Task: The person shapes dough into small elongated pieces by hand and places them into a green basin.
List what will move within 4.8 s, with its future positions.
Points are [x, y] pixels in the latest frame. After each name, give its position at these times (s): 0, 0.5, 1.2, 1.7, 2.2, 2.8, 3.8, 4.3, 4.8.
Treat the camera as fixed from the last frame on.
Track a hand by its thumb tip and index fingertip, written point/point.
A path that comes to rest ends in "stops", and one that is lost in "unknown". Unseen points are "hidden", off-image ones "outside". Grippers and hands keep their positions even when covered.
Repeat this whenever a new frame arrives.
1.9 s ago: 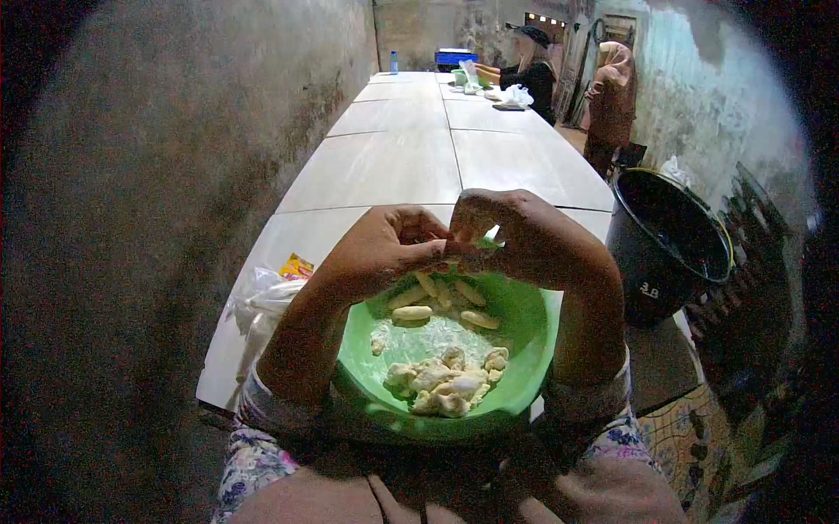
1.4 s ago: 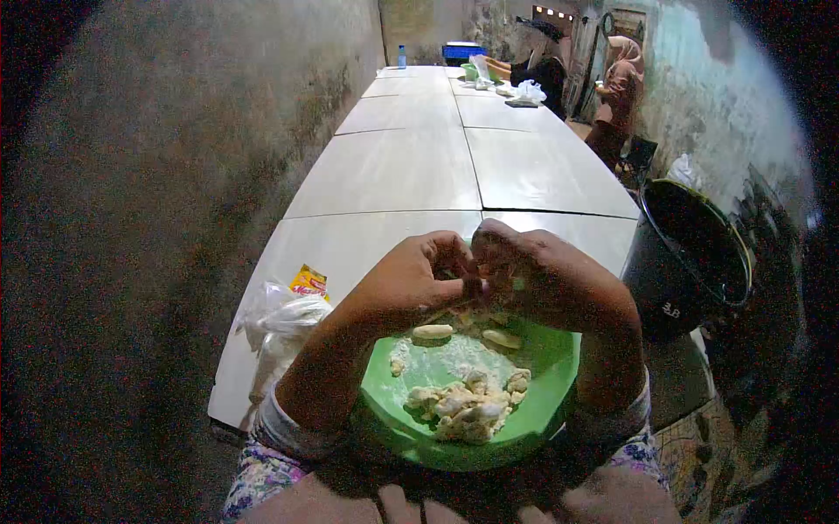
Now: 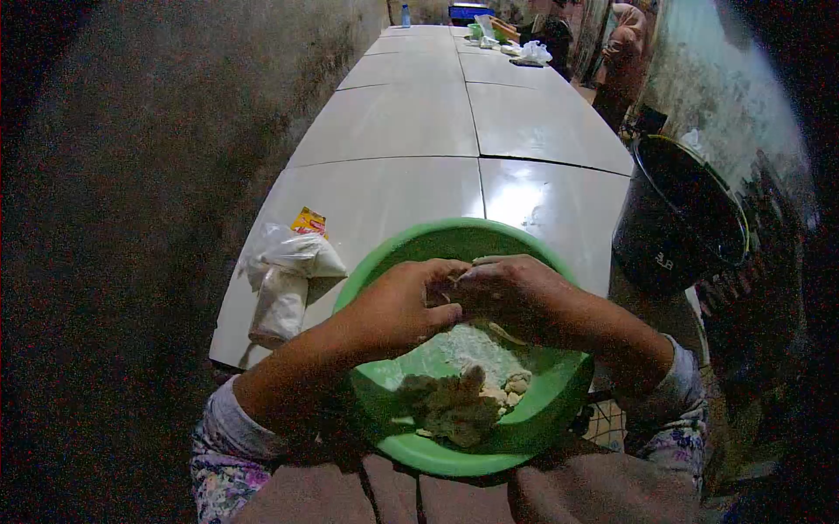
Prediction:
small elongated dough piece: [451, 286] [458, 278] [463, 290] [459, 281] [461, 256] [473, 240] [476, 249] [458, 257] [469, 253]
left hand: [460, 310]/[471, 280] [462, 293]/[470, 268] [461, 299]/[462, 289] [464, 283]/[463, 278] [461, 252]/[470, 252] [454, 235]/[468, 226] [466, 271]/[475, 252] [465, 268]/[476, 251] [458, 250]/[468, 238]
right hand: [472, 298]/[470, 298] [481, 295]/[481, 290] [485, 303]/[475, 289] [493, 290]/[479, 274] [486, 268]/[470, 212] [496, 254]/[500, 228] [491, 265]/[492, 232] [487, 269]/[484, 243] [488, 263]/[487, 238]

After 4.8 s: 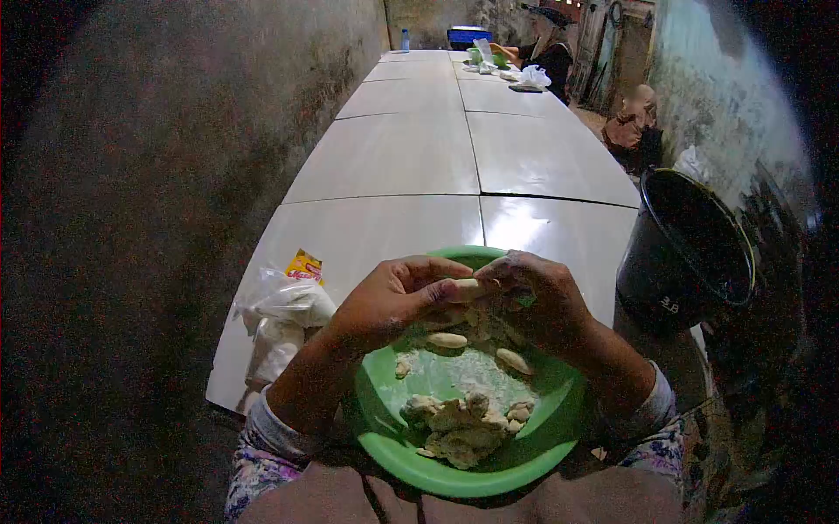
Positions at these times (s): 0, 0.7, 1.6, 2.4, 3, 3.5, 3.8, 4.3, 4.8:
small elongated dough piece: [469, 288] [472, 285] [468, 279] [470, 278] [473, 282] [455, 294] [452, 324] [469, 296] [466, 316]
left hand: [459, 285]/[468, 273] [456, 277]/[474, 270] [465, 285]/[472, 255] [448, 263]/[469, 260] [467, 304]/[481, 265] [459, 280]/[469, 293] [459, 294]/[465, 323] [469, 302]/[480, 306] [473, 314]/[479, 322]
right hand: [488, 297]/[487, 273] [491, 286]/[481, 275] [493, 285]/[486, 275] [490, 293]/[484, 272] [499, 289]/[482, 279] [483, 297]/[487, 284] [481, 311]/[468, 283] [499, 296]/[487, 278] [482, 310]/[480, 297]

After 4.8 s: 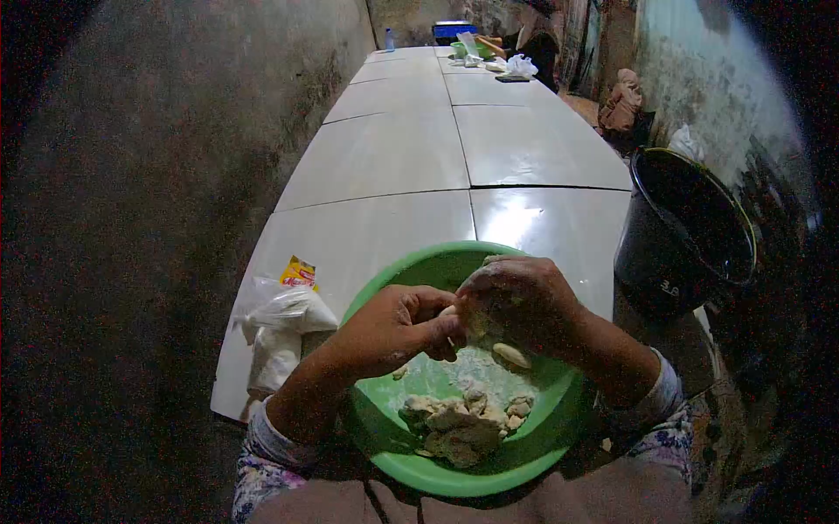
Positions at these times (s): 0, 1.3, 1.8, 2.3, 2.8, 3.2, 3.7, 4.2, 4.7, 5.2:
small elongated dough piece: [454, 313] [465, 295] [452, 312] [443, 316] [423, 292] [407, 294] [388, 296] [367, 297] [350, 280] hidden
left hand: [459, 312]/[468, 318] [451, 296]/[464, 317] [459, 321]/[470, 327] [456, 311]/[461, 335] [445, 277]/[456, 268] [376, 245]/[405, 285] [312, 228]/[376, 271] [287, 236]/[410, 244] [306, 226]/[370, 249] [404, 190]/[495, 177]
right hand: [470, 307]/[466, 293] [494, 259]/[456, 238] [466, 310]/[473, 299] [475, 326]/[459, 307] [484, 279]/[480, 217] [479, 286]/[466, 246] [478, 286]/[462, 248] [478, 286]/[464, 255] [477, 286]/[464, 254] [444, 228]/[418, 155]

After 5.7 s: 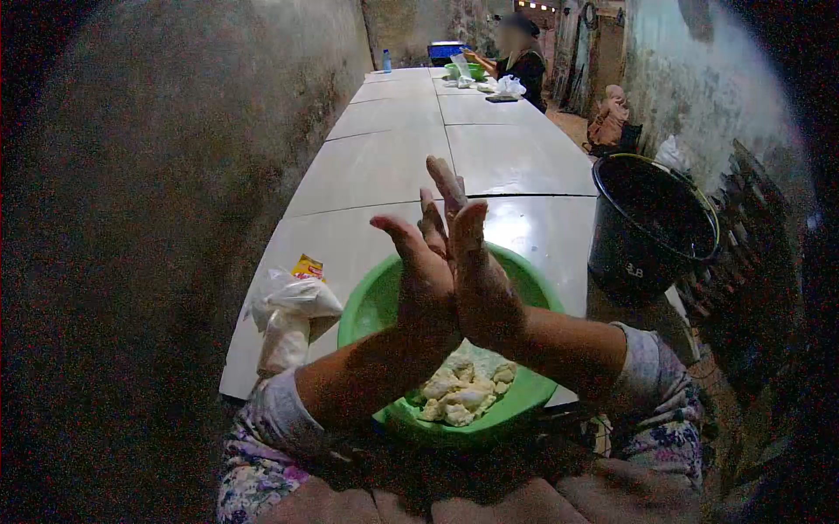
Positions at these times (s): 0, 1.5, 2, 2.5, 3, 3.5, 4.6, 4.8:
small elongated dough piece: hidden hidden [426, 294] [454, 263] [461, 225] [422, 183] [445, 215] [453, 203]
left hand: [367, 215]/[438, 186] [352, 265]/[452, 220] [337, 248]/[433, 195] [381, 237]/[470, 235] [446, 206]/[477, 196] [425, 175]/[441, 165] [452, 207]/[462, 202] [451, 201]/[462, 204]
right hand: [427, 229]/[454, 165] [407, 276]/[445, 197] [394, 278]/[444, 176] [444, 177]/[456, 108] [501, 194]/[466, 179] [466, 207]/[455, 189] [479, 210]/[465, 184] [498, 183]/[466, 146]

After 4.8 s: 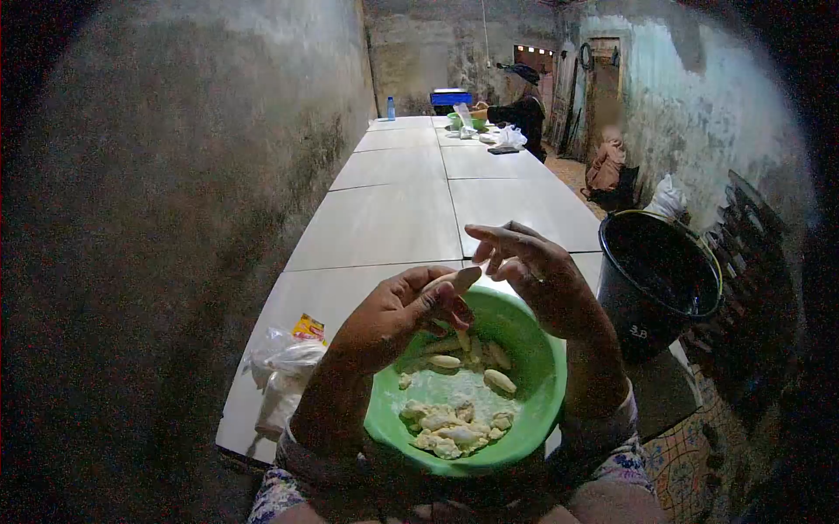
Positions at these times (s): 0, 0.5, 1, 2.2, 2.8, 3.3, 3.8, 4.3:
small elongated dough piece: [455, 284] [470, 286] [461, 290] [466, 281] [465, 285] [468, 286] [473, 286] hidden
left hand: [453, 284]/[464, 283] [468, 295]/[485, 301] [464, 292]/[477, 293] [451, 292]/[460, 272] [470, 301]/[474, 273] [456, 306]/[465, 273] [468, 299]/[448, 243] [450, 296]/[413, 240]
right hand: [501, 269]/[470, 229] [498, 309]/[464, 229] [482, 279]/[468, 263] [493, 295]/[472, 260] [475, 299]/[484, 279] [471, 309]/[464, 274] [476, 291]/[481, 274] [470, 317]/[459, 278]

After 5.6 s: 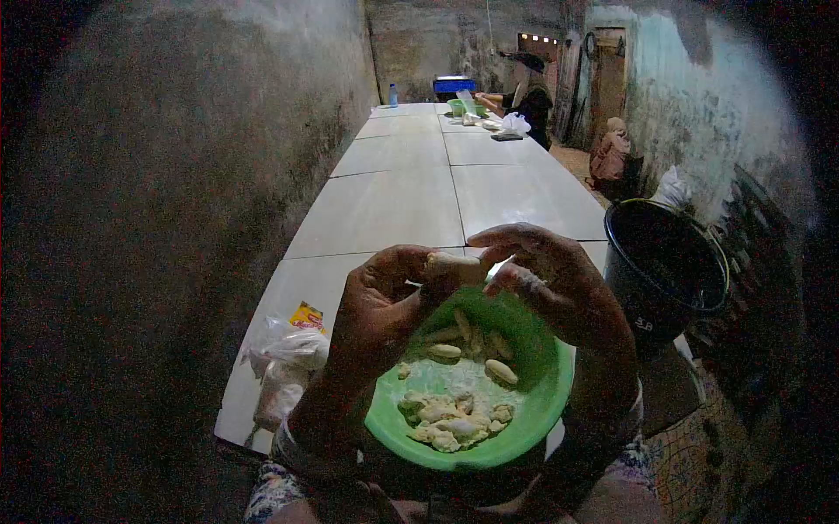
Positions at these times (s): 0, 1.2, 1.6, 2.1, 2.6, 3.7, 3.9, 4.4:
small elongated dough piece: [454, 269] [472, 290] [475, 283] [480, 283] [475, 276] [458, 274] [469, 279] [454, 290]
left hand: [452, 277]/[448, 262] [469, 310]/[463, 278] [462, 298]/[452, 276] [460, 282]/[458, 272] [459, 284]/[459, 269] [457, 278]/[450, 269] [452, 274]/[446, 269] [465, 290]/[475, 282]
right hand: [493, 264]/[478, 247] [486, 287]/[473, 268] [495, 271]/[481, 228] [487, 285]/[482, 232] [489, 280]/[484, 260] [487, 285]/[478, 252] [486, 290]/[474, 244] [482, 297]/[469, 263]

